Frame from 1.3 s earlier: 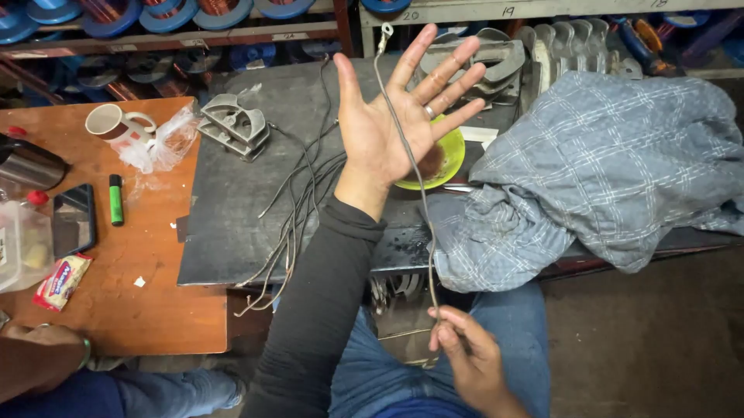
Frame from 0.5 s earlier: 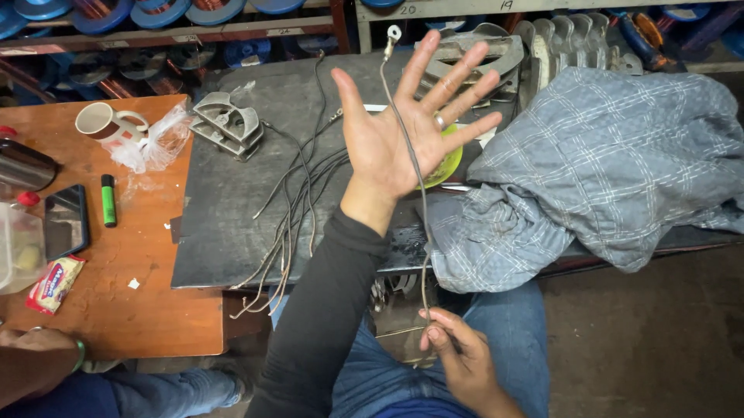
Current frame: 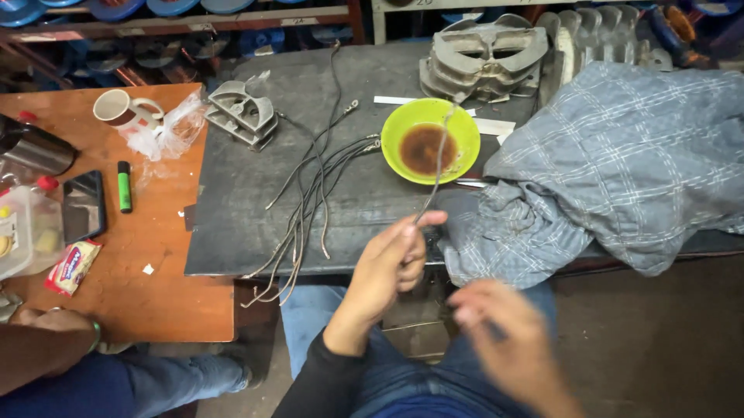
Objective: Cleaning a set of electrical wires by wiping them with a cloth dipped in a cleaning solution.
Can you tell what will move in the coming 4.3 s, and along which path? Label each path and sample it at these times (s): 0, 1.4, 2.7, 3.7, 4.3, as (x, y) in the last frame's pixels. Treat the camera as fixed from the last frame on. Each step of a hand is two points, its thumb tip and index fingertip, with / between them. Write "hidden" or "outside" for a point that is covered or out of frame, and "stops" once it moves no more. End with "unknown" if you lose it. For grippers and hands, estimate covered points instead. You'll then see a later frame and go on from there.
dark wire with ring terminal: (423, 211) (396, 210) (401, 209) (417, 219) (414, 238)
blue-grey plaid cloth: (616, 165) (580, 164) (589, 165) (556, 178) (575, 172)
left hand: (415, 226)/(442, 216) (400, 215)/(410, 206) (401, 215)/(412, 207) (401, 238)/(415, 224) (412, 240)/(417, 237)
right hand: (463, 313)/(450, 307) (427, 167)/(424, 138) (431, 145)/(418, 129) (417, 216)/(414, 192) (422, 244)/(415, 232)

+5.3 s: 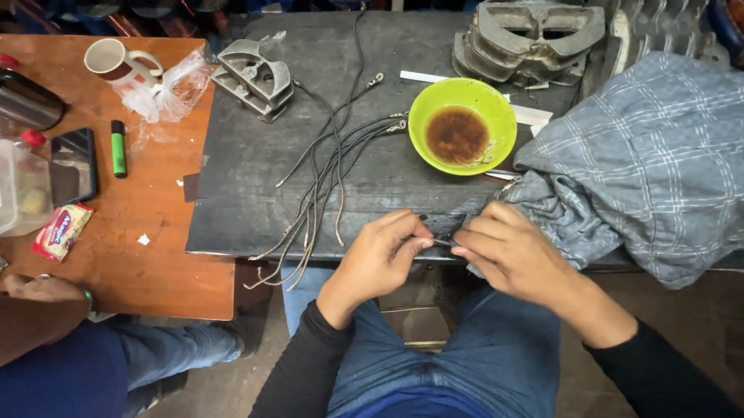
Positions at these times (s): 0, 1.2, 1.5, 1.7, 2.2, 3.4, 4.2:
dark wire with ring terminal: (442, 243) (457, 246) (440, 237) (435, 235) (436, 235) (447, 236) (438, 228)
blue-grey plaid cloth: (634, 168) (651, 165) (647, 166) (639, 163) (640, 164) (657, 165) (646, 164)
left hand: (428, 238)/(425, 242) (429, 244)/(443, 246) (427, 237)/(434, 241) (411, 232)/(422, 234) (416, 241)/(429, 234) (418, 248)/(421, 246) (421, 233)/(425, 233)
right hand: (455, 248)/(456, 248) (488, 253)/(481, 243) (444, 240)/(440, 235) (454, 242)/(451, 237) (442, 239)/(439, 239) (488, 249)/(477, 231) (454, 235)/(454, 231)

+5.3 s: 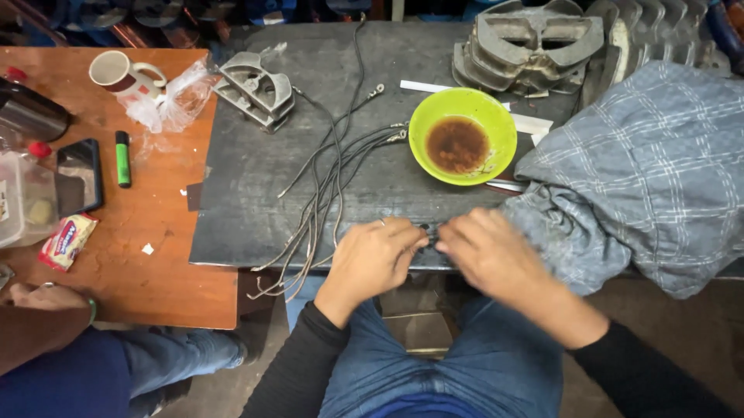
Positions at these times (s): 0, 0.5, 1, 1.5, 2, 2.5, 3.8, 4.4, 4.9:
blue-grey plaid cloth: (637, 178) (639, 177) (635, 179) (627, 177) (627, 177) (625, 177) (623, 178) (620, 179) (629, 178)
right hand: (443, 249)/(443, 240) (434, 251)/(432, 244) (441, 242)/(440, 239) (433, 245)/(431, 241) (436, 240)/(431, 229) (433, 240)/(433, 238) (456, 245)/(451, 251) (440, 244)/(432, 234) (440, 244)/(434, 241)

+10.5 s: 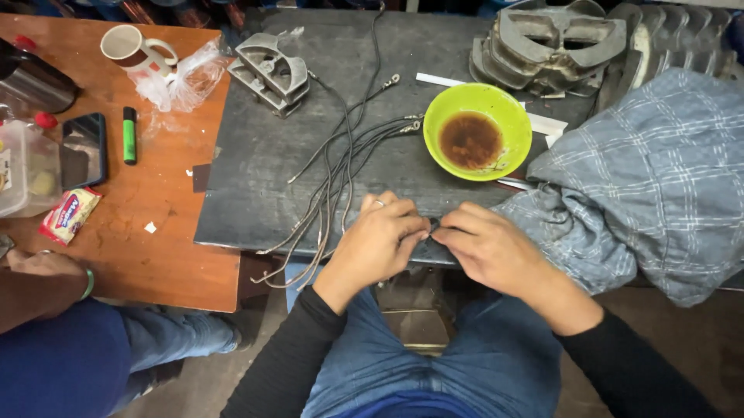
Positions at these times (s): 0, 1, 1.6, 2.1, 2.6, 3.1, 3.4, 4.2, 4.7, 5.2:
dark wire with ring terminal: (430, 232) (428, 233) (437, 236) (446, 235) (454, 235) (432, 219) (435, 230) (443, 238) (439, 238) (433, 231)
blue-grey plaid cloth: (637, 186) (629, 186) (637, 188) (640, 188) (660, 182) (636, 181) (633, 182) (625, 182) (636, 187) (632, 188)
left hand: (424, 234)/(425, 234) (421, 235)/(425, 233) (422, 237)/(423, 236) (422, 238)/(421, 233) (428, 233)/(426, 232) (414, 236)/(411, 214) (407, 238)/(415, 230) (403, 248)/(411, 248) stops
right hand: (441, 240)/(437, 242) (430, 240)/(437, 232) (454, 239)/(457, 232) (484, 241)/(481, 233) (546, 259)/(541, 249) (503, 229)/(500, 219) (508, 229)/(506, 221) (482, 241)/(482, 238) (462, 244)/(458, 238) (466, 222)/(464, 215)

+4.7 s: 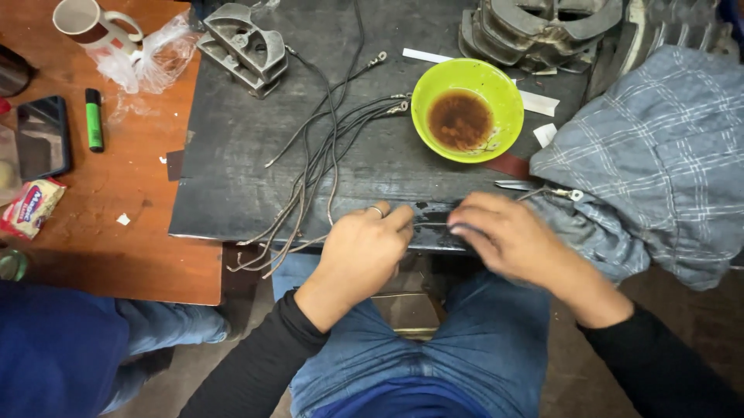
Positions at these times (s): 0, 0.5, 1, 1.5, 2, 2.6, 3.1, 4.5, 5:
dark wire with ring terminal: (432, 224) (426, 216) (428, 216) (426, 216) (418, 221) (415, 218) (420, 217) (416, 219) (423, 214)
right hand: (457, 229)/(452, 223) (461, 206)/(458, 200) (456, 205)/(454, 196) (449, 220)/(443, 207) (431, 228)/(426, 214) (427, 224)/(417, 209) (446, 221)/(435, 207) (426, 217)/(426, 218) (449, 206)/(452, 210)

